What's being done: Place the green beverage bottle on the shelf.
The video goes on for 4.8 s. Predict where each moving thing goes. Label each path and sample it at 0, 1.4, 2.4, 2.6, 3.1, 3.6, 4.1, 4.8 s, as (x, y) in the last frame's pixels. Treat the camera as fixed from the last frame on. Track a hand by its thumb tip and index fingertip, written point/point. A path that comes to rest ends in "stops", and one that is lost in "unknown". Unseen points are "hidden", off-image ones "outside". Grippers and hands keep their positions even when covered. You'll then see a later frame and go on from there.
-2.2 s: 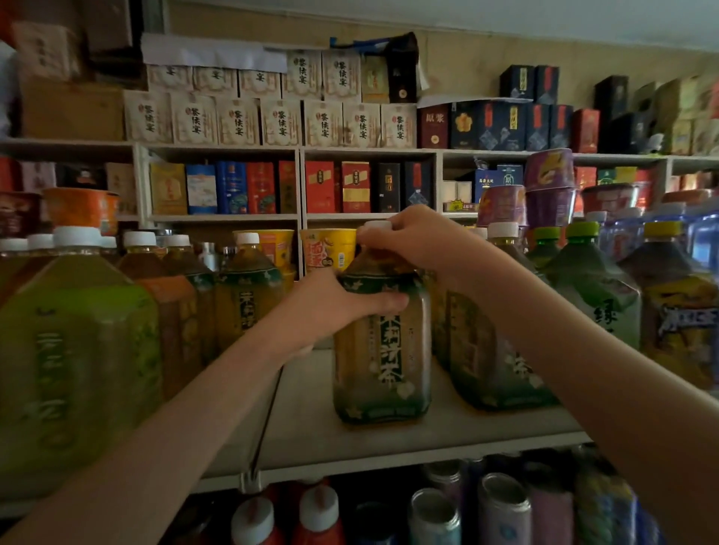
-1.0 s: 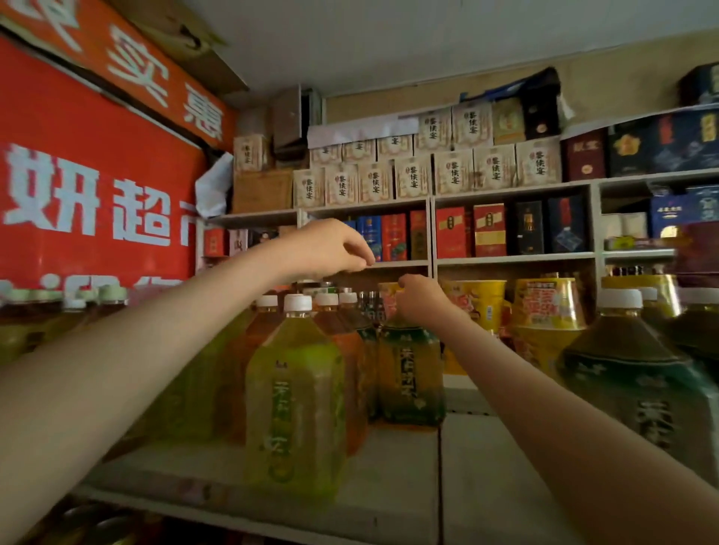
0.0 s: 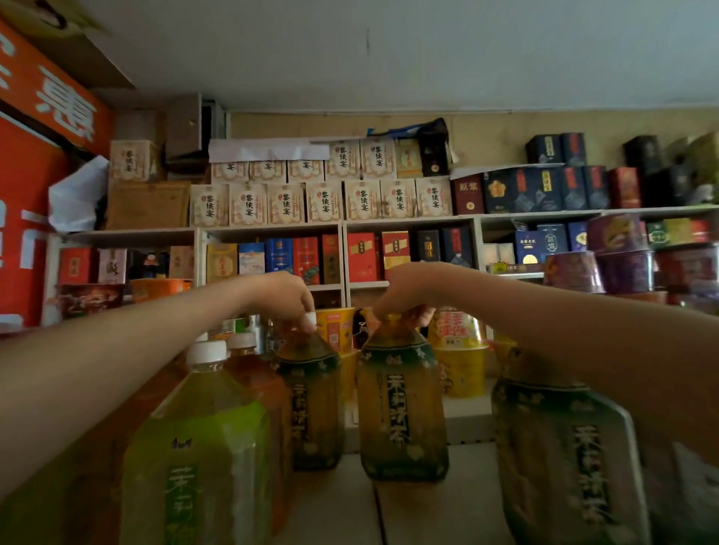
dark green jasmine tea bottle: (570, 455) (570, 455) (570, 455) (570, 455) (570, 455) (566, 455) (555, 456) (555, 456)
dark green jasmine tea bottle: (402, 399) (537, 356) (493, 384) (494, 381) (496, 395) stops
dark green jasmine tea bottle: (309, 396) (449, 361) (457, 407) (458, 403) hidden hidden hidden hidden
left hand: (316, 328)/(312, 326) (459, 315)/(455, 318) (474, 352)/(469, 361) (474, 358)/(478, 355) (482, 338)/(508, 373) (486, 330)/(535, 369) (486, 357)/(484, 344) (121, 525)/(90, 472)
right hand: (382, 315)/(390, 310) (494, 327)/(492, 330) (478, 325)/(504, 331) (479, 325)/(505, 331) (519, 286)/(512, 315) (532, 291)/(502, 331) (512, 358)/(527, 291) (205, 502)/(259, 422)

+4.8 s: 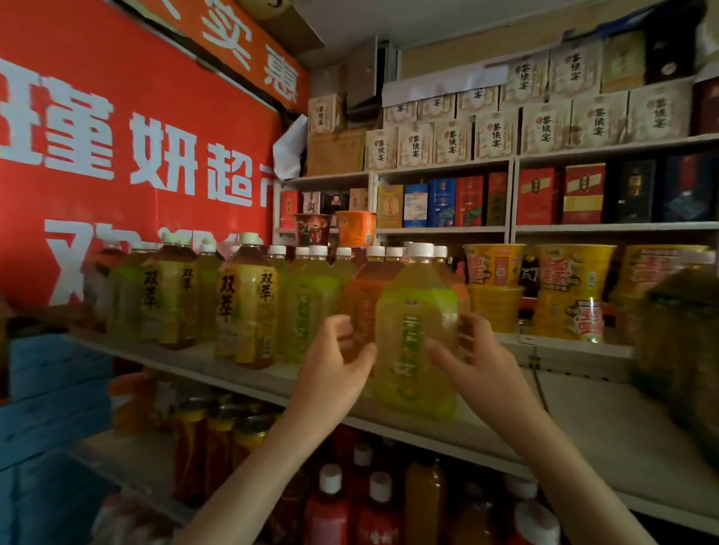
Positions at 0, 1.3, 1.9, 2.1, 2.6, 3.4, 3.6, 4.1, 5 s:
light green tea bottle: (416, 337) (398, 332) (361, 329) (361, 329) (361, 329) (432, 334) (503, 346) (639, 365) (650, 361)
left hand: (376, 339)/(356, 310) (408, 356)/(412, 329) (325, 321)/(329, 300) (258, 316)/(262, 302) (268, 321)/(271, 306) (440, 347)/(427, 304) (505, 354)/(479, 309) (672, 378)/(620, 338) (358, 301)/(355, 274)
right hand: (421, 339)/(450, 306) (398, 323)/(430, 305) (327, 301)/(348, 258) (273, 309)/(293, 267) (339, 261)/(350, 223) (457, 242)/(465, 269) (510, 243)/(519, 272) (602, 251)/(625, 281) (405, 283)/(411, 255)

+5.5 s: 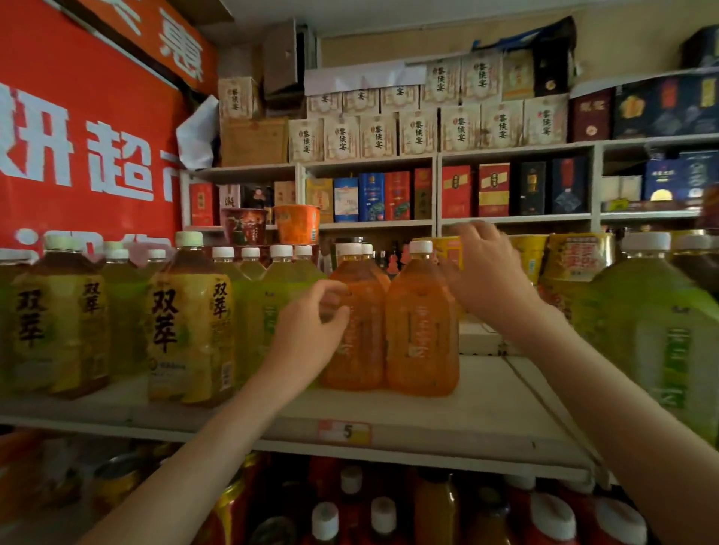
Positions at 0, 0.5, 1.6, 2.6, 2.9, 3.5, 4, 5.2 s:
light green tea bottle: (652, 343) (641, 352) (305, 331) stops
orange tea bottle: (421, 326) (421, 326) (421, 326) (424, 328) (424, 327) (481, 324) (610, 345) (649, 355)
orange tea bottle: (355, 326) (355, 326) (355, 326) (359, 329) (357, 332) (351, 322) (366, 322) (561, 289)
left hand: (350, 305)/(351, 284) (585, 340)/(570, 320) (319, 282)/(287, 264) (375, 239)/(371, 230) (380, 267)/(361, 257) (373, 266)/(353, 258) (384, 253)/(363, 255) (582, 241)/(580, 247)
right hand: (440, 252)/(453, 218) (626, 252)/(637, 225) (288, 235)/(309, 246) (401, 248)/(409, 253) (401, 251)/(412, 255) (465, 244)/(478, 254) (558, 245)/(589, 257) (597, 248)/(614, 266)

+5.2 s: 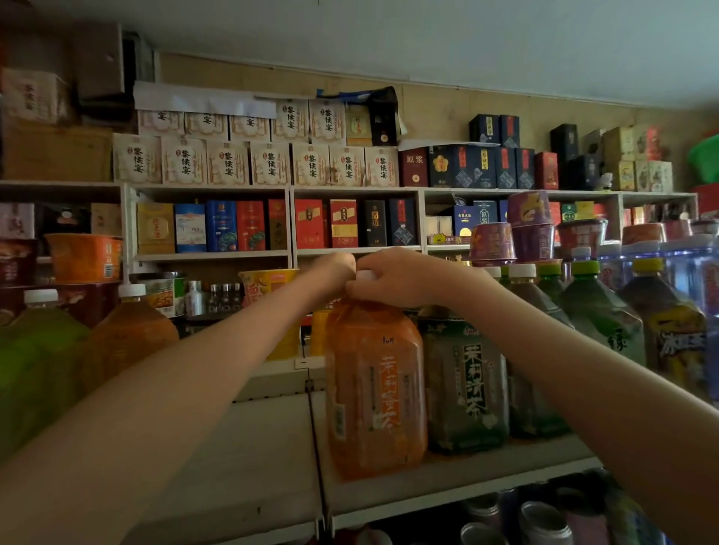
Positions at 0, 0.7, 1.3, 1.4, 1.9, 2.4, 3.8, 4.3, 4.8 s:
orange tea bottle: (337, 320) (343, 315) (339, 317) (337, 318) (336, 347) stops
orange tea bottle: (133, 337) (133, 337) (133, 337) (133, 337) (133, 337) (132, 371) (286, 354) (308, 350) (327, 339)
left hand: (353, 274)/(356, 279) (368, 289)/(368, 269) (362, 279)/(358, 290) (350, 276)/(347, 292) (84, 288)/(104, 264) outside (309, 337)/(304, 316) (331, 326)/(320, 325) (340, 300)/(347, 313)
right hand: (341, 283)/(359, 299) (343, 280)/(353, 293) (340, 282)/(358, 295) (335, 276)/(360, 283) (137, 289)/(146, 270) (122, 294)/(148, 293) (279, 289)/(287, 286) (329, 254)/(339, 258) (341, 281)/(345, 287)

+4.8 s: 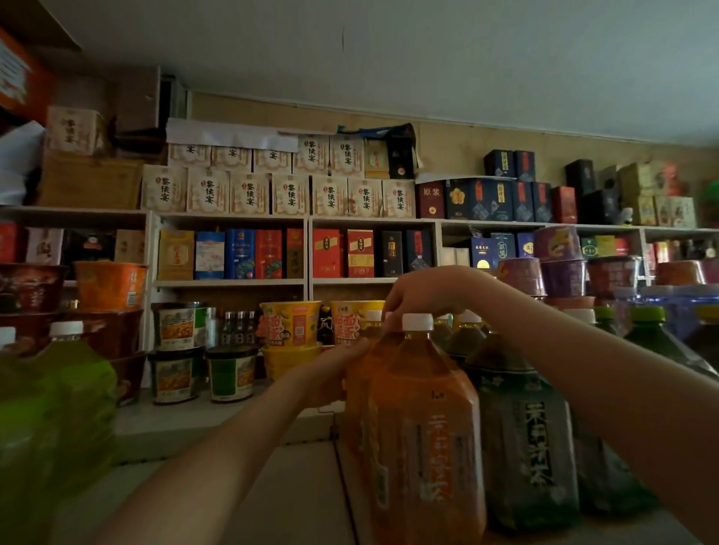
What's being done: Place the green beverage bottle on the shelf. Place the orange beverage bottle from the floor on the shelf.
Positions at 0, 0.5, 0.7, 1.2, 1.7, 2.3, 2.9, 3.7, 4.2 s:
orange tea bottle: (359, 382) (368, 369) (363, 370) (354, 405) hidden hidden hidden hidden hidden
left hand: (373, 340)/(378, 353) (386, 343)/(391, 370) (376, 357)/(380, 367) (203, 426)/(241, 407) outside unknown
right hand: (378, 321)/(380, 327) (377, 315)/(391, 328) (384, 271)/(397, 285) (167, 454)/(173, 404) unknown

